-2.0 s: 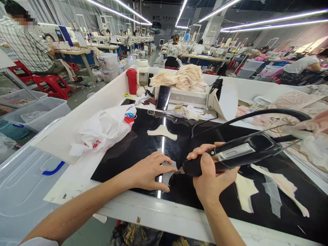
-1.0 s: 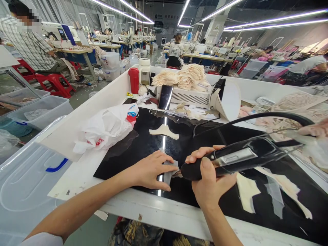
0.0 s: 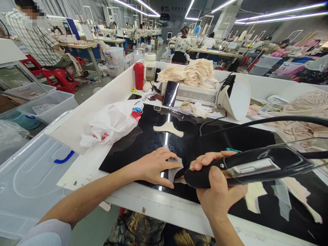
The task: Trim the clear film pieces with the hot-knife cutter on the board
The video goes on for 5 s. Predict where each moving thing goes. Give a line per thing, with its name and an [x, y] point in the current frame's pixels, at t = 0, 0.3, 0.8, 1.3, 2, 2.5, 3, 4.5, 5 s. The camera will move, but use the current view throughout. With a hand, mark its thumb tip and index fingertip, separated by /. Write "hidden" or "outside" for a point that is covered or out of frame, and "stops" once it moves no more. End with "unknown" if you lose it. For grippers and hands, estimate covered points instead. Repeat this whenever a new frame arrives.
black hot-knife cutter: [249, 167] [250, 165] [248, 164] [282, 157] [268, 170] [267, 166] [267, 164] [306, 170] [287, 168]
clear film piece: [174, 169] [174, 169] [176, 169] [181, 179] [179, 180] [180, 177] [180, 172] stops
left hand: [173, 190]/[183, 168] [174, 189]/[184, 168] [174, 180]/[183, 166] [178, 182]/[181, 185] [176, 187]/[186, 180] [176, 185]/[186, 176] [175, 192]/[187, 182] stops
right hand: [209, 163]/[223, 155] [212, 159]/[227, 153] [210, 159]/[226, 152] [239, 152]/[260, 149] [221, 164]/[238, 156] [219, 159]/[237, 154] [220, 159]/[238, 154] [245, 158]/[262, 155] [227, 157]/[244, 154]

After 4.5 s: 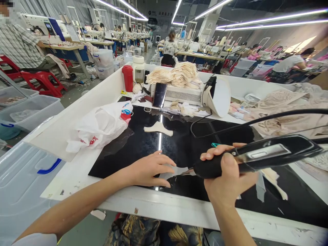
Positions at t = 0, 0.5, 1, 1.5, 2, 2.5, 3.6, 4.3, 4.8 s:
black hot-knife cutter: [259, 155] [242, 155] [248, 153] [255, 154] [256, 153] [276, 142] stops
clear film piece: [173, 172] [172, 171] [173, 171] [173, 171] [168, 171] [166, 165] [158, 127] [158, 127] hidden
left hand: [170, 189]/[176, 177] [169, 189]/[178, 177] [169, 188]/[179, 177] [169, 188]/[178, 177] [165, 168]/[169, 159] [162, 163]/[165, 163] [155, 126]/[154, 128] [154, 126]/[153, 127] [161, 133]/[160, 136]
right hand: [221, 151]/[236, 147] [208, 151]/[222, 147] [215, 149]/[230, 147] [223, 148]/[239, 147] [219, 149]/[237, 145] [224, 160]/[229, 157] [161, 127]/[163, 128] [160, 129]/[156, 128] unknown

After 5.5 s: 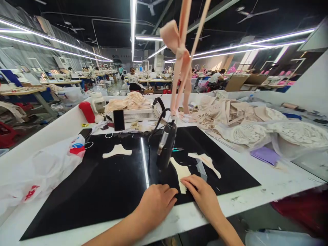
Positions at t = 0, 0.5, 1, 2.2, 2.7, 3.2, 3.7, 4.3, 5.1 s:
clear film piece: hidden hidden hidden [175, 195] [171, 203] [168, 200] [161, 199] [143, 203] [118, 214]
left hand: [174, 199]/[175, 197] [178, 202]/[179, 188] [180, 204]/[181, 189] [170, 182]/[176, 181] [172, 196]/[172, 184] [168, 199]/[166, 189] [160, 194]/[160, 189] [140, 195]/[137, 195] [120, 203]/[119, 203]
right hand: [183, 181]/[181, 185] [188, 175]/[186, 181] [188, 172]/[187, 178] [182, 183]/[178, 194] [172, 194]/[174, 199] [167, 194]/[169, 185] [167, 194]/[165, 188] [158, 206]/[158, 205] [138, 216]/[136, 218]

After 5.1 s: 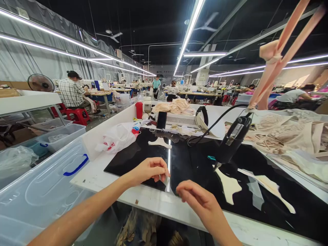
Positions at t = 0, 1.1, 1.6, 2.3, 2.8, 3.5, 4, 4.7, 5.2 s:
clear film piece: [165, 180] [172, 172] [171, 170] stops
clear film piece: [256, 192] [256, 192] [252, 184] [279, 189] [274, 188] [205, 193] [174, 187] [181, 190] [170, 206]
left hand: [169, 171]/[165, 174] [165, 171]/[167, 172] [164, 171]/[166, 170] [163, 169]/[166, 169] [163, 169]/[166, 169] [182, 185]/[184, 178] [175, 181]/[172, 187] [166, 185]/[167, 192] [176, 207]/[171, 201]
right hand: [181, 189]/[177, 193] [201, 188]/[197, 190] [258, 188]/[259, 194] [294, 183]/[283, 193] [281, 181]/[271, 181] [209, 183]/[209, 199] [199, 180]/[193, 184] [182, 184]/[181, 194] unknown

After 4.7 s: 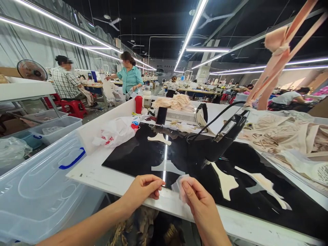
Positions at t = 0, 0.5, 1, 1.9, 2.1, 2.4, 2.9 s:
clear film piece: [180, 186] [166, 203] [164, 201] [167, 191] [167, 191] [166, 192] [162, 189]
left hand: [166, 181]/[166, 188] [176, 203]/[169, 197] [167, 189]/[161, 189] [156, 178]/[147, 184] [156, 178]/[147, 185] [154, 179]/[148, 182] [151, 178]/[146, 178]

